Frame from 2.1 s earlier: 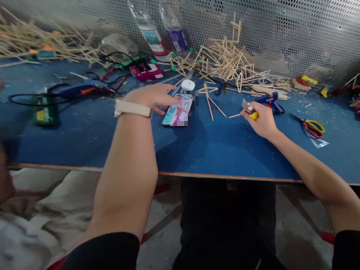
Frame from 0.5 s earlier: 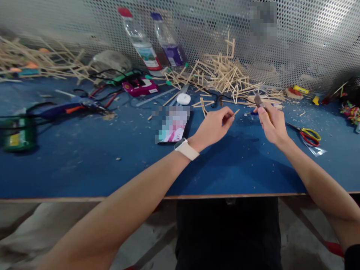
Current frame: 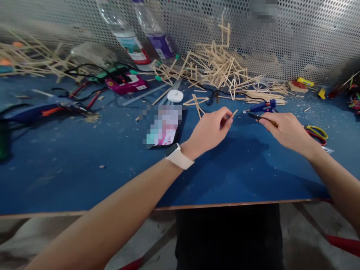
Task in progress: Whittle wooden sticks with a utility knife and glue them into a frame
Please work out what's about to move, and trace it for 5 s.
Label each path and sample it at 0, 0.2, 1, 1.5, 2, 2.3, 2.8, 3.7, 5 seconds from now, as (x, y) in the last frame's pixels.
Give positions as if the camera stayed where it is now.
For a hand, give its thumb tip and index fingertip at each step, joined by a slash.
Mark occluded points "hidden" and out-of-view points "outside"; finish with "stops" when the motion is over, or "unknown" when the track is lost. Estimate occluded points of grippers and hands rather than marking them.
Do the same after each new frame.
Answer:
yellow utility knife: (262, 119) (260, 109) (252, 118) (252, 116) (250, 121) (250, 125) (248, 125) (251, 132) (248, 128)
short wooden stick: (233, 114) (237, 117) (237, 117) (235, 112) (238, 114) (238, 116) (239, 117) (241, 120) hidden
left hand: (229, 121)/(231, 122) (235, 123)/(235, 125) (240, 123)/(235, 123) (244, 117)/(233, 118) (247, 121)/(232, 121) (246, 125)/(234, 122) (244, 120)/(233, 130) (240, 123)/(235, 132) (251, 120)/(237, 131)
right hand: (257, 119)/(261, 128) (262, 113)/(252, 109) (247, 121)/(245, 116) (247, 117)/(249, 124) (244, 122)/(240, 118) (242, 126)/(249, 132) (238, 124)/(251, 134) (237, 124)/(247, 135) (239, 121)/(247, 133)

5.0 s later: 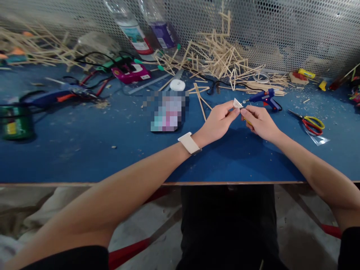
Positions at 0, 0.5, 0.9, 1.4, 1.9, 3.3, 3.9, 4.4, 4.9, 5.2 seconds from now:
yellow utility knife: (245, 115) (243, 109) (247, 106) (243, 112) (248, 119) (247, 119) stops
short wooden stick: hidden hidden (235, 104) (239, 106) (240, 110) (241, 110) (240, 110) (237, 109) hidden hidden
left hand: (248, 106)/(235, 118) (247, 104)/(235, 117) (242, 104)/(236, 115) (241, 112)/(239, 119) (247, 115)/(239, 122) (251, 120)/(239, 124) (250, 114)/(238, 122) (250, 111)/(236, 117) (250, 114)/(237, 118) (251, 119)/(237, 123)
right hand: (236, 106)/(244, 121) (235, 105)/(244, 121) (242, 102)/(249, 118) (237, 110)/(244, 126) (239, 113)/(244, 128) (239, 113)/(246, 127) (239, 110)/(249, 125) (240, 106)/(245, 123) (241, 109)/(246, 124) (240, 114)/(251, 126)

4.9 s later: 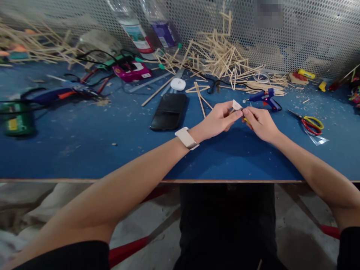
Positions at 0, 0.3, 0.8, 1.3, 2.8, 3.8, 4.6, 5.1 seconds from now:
left hand: (249, 113)/(237, 117) (250, 118)/(236, 122) (237, 117)/(237, 120) (243, 115)/(236, 121) (249, 113)/(238, 122) (243, 112)/(238, 120) (246, 112)/(236, 121) (248, 109)/(237, 121)

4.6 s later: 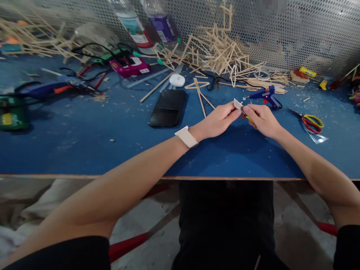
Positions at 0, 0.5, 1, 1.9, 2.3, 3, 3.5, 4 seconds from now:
left hand: (246, 109)/(236, 119) (249, 107)/(237, 118) (249, 104)/(236, 118) (245, 106)/(235, 115) (247, 103)/(237, 116) (242, 100)/(233, 113) (243, 108)/(236, 116) (246, 105)/(235, 119)
right hand: (240, 104)/(245, 121) (241, 103)/(246, 122) (240, 101)/(245, 120) (242, 102)/(245, 121) (242, 100)/(246, 120) (242, 100)/(245, 120) (241, 103)/(245, 122) (247, 96)/(246, 118)

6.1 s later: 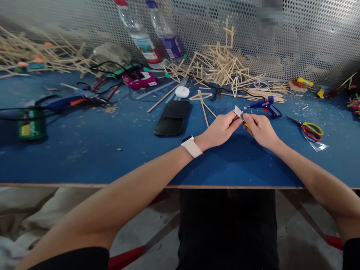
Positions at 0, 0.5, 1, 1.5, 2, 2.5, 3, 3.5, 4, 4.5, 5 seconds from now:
yellow utility knife: (245, 121) (247, 118) (244, 120) (246, 122) (244, 122) (245, 123) (246, 122) (253, 115) (246, 120) (247, 122) (251, 116)
short wooden stick: hidden (241, 112) hidden hidden hidden hidden hidden (239, 119) (239, 117) (239, 114) (238, 111)
right hand: (242, 110)/(247, 129) (245, 107)/(248, 126) (241, 112)/(247, 130) (242, 111)/(245, 130) (242, 113)/(244, 132) (241, 112)/(245, 131) (241, 111)/(248, 131) (252, 100)/(253, 122) (243, 112)/(248, 129) (242, 111)/(248, 130) (248, 105)/(251, 125)

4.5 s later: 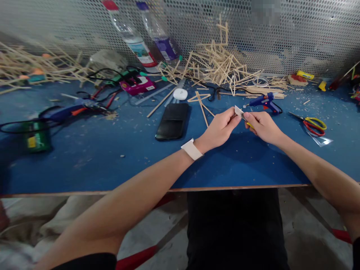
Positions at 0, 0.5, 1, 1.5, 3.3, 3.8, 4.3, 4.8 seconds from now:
yellow utility knife: (247, 121) (251, 114) (246, 121) (245, 121) (253, 127) (253, 126) (250, 124) (247, 117)
left hand: (243, 115)/(237, 122) (241, 111)/(239, 123) (240, 116)/(237, 124) (241, 116)/(236, 124) (240, 115)/(242, 120) (241, 115)/(242, 120) (240, 114)/(238, 121) (236, 113)/(234, 119)
right hand: (241, 110)/(249, 128) (247, 103)/(252, 123) (241, 112)/(249, 129) (241, 111)/(248, 129) unknown

